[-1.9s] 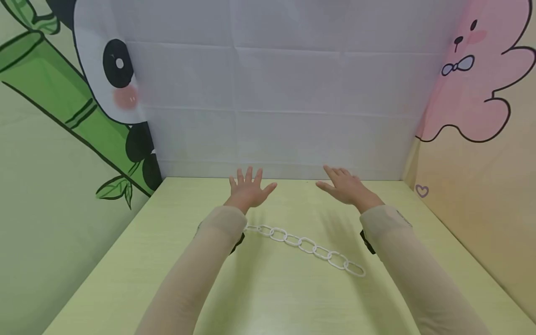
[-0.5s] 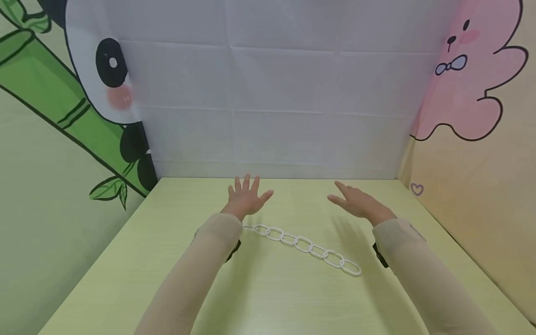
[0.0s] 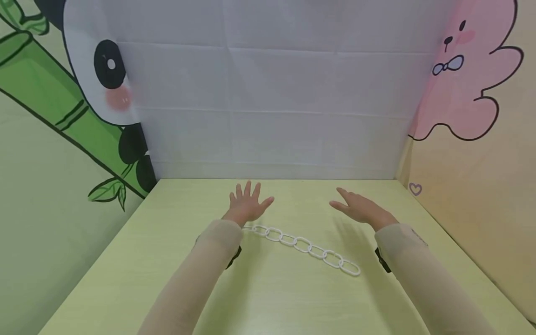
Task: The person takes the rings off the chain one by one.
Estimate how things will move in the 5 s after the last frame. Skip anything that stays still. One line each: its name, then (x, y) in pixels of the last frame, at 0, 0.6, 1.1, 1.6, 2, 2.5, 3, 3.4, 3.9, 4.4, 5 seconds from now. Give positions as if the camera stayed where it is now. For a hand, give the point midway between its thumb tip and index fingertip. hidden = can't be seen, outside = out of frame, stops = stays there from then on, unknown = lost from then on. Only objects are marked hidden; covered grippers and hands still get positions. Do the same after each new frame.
right hand: (326, 195) (327, 201) (331, 204) (333, 209) (333, 213) (335, 217) (337, 221) (338, 227) (339, 233) (338, 241) (337, 251)

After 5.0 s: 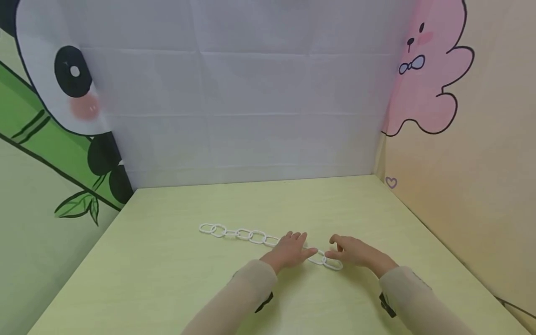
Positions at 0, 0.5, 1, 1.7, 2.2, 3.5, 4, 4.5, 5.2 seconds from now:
white plastic link chain: (265, 239) (265, 239) (265, 239) (266, 234) (267, 234) (261, 238) (259, 238) (254, 236) (270, 238)
white plastic ring: (332, 263) (332, 263) (332, 263) (331, 263) (331, 263) (326, 249) (321, 239) (317, 228) (306, 212)
left hand: (303, 241) (307, 245) (304, 248) (303, 253) (302, 253) (298, 243) (293, 236) (289, 228) (279, 217)
right hand: (319, 249) (320, 254) (320, 258) (322, 262) (323, 264) (318, 246) (314, 236) (312, 224) (302, 207)

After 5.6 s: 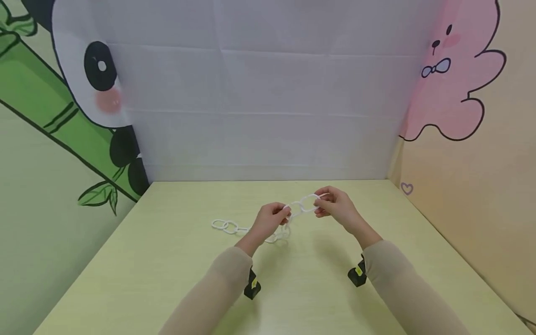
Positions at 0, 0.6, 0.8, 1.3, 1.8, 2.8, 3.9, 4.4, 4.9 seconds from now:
white plastic ring: (311, 204) (300, 193) (297, 192) (295, 190) (291, 191) (290, 198) (293, 202) stops
left hand: (283, 210) (274, 203) (272, 202) (272, 202) (272, 201) (274, 201) (279, 203) stops
right hand: (306, 199) (297, 187) (294, 185) (290, 184) (287, 185) (283, 191) (285, 195) stops

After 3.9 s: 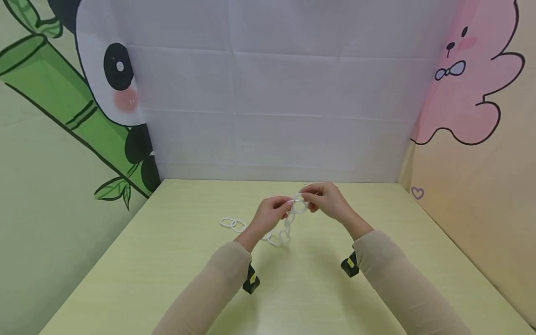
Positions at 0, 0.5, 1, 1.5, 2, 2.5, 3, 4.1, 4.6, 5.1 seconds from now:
white plastic ring: (301, 202) (301, 204) (302, 205) (303, 205) (305, 203) (313, 198) (323, 193) (345, 193) (350, 199) (354, 207)
right hand: (293, 195) (295, 196) (295, 196) (296, 197) (299, 196) (309, 190) (318, 186) (343, 186) (348, 193) (353, 202)

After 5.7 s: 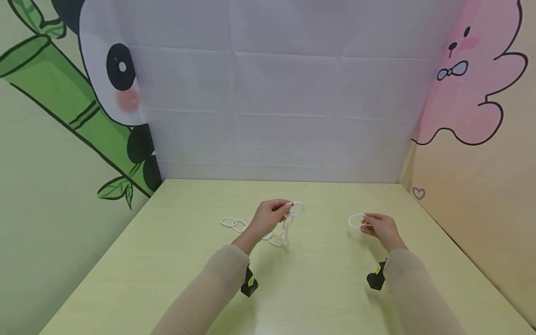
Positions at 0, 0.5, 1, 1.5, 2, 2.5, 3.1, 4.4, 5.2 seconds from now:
white plastic ring: (358, 221) (357, 230) (355, 235) (353, 236) (354, 237) (353, 238) (349, 244) stops
right hand: (356, 216) (355, 225) (353, 230) (351, 232) (352, 233) (352, 235) (349, 241) (357, 231) (354, 193)

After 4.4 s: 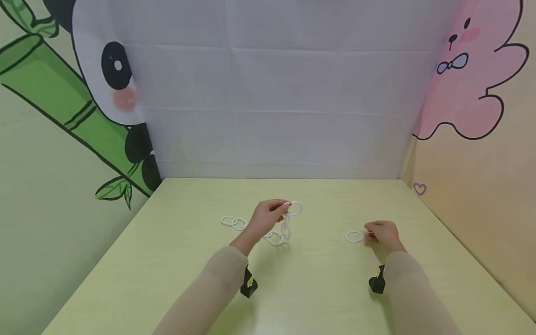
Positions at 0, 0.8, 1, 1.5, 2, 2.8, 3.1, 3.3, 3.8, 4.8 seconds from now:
right hand: (358, 225) (354, 187) (350, 181) (339, 169) (329, 165) (311, 168) (301, 173) (296, 179) (290, 192) (290, 202)

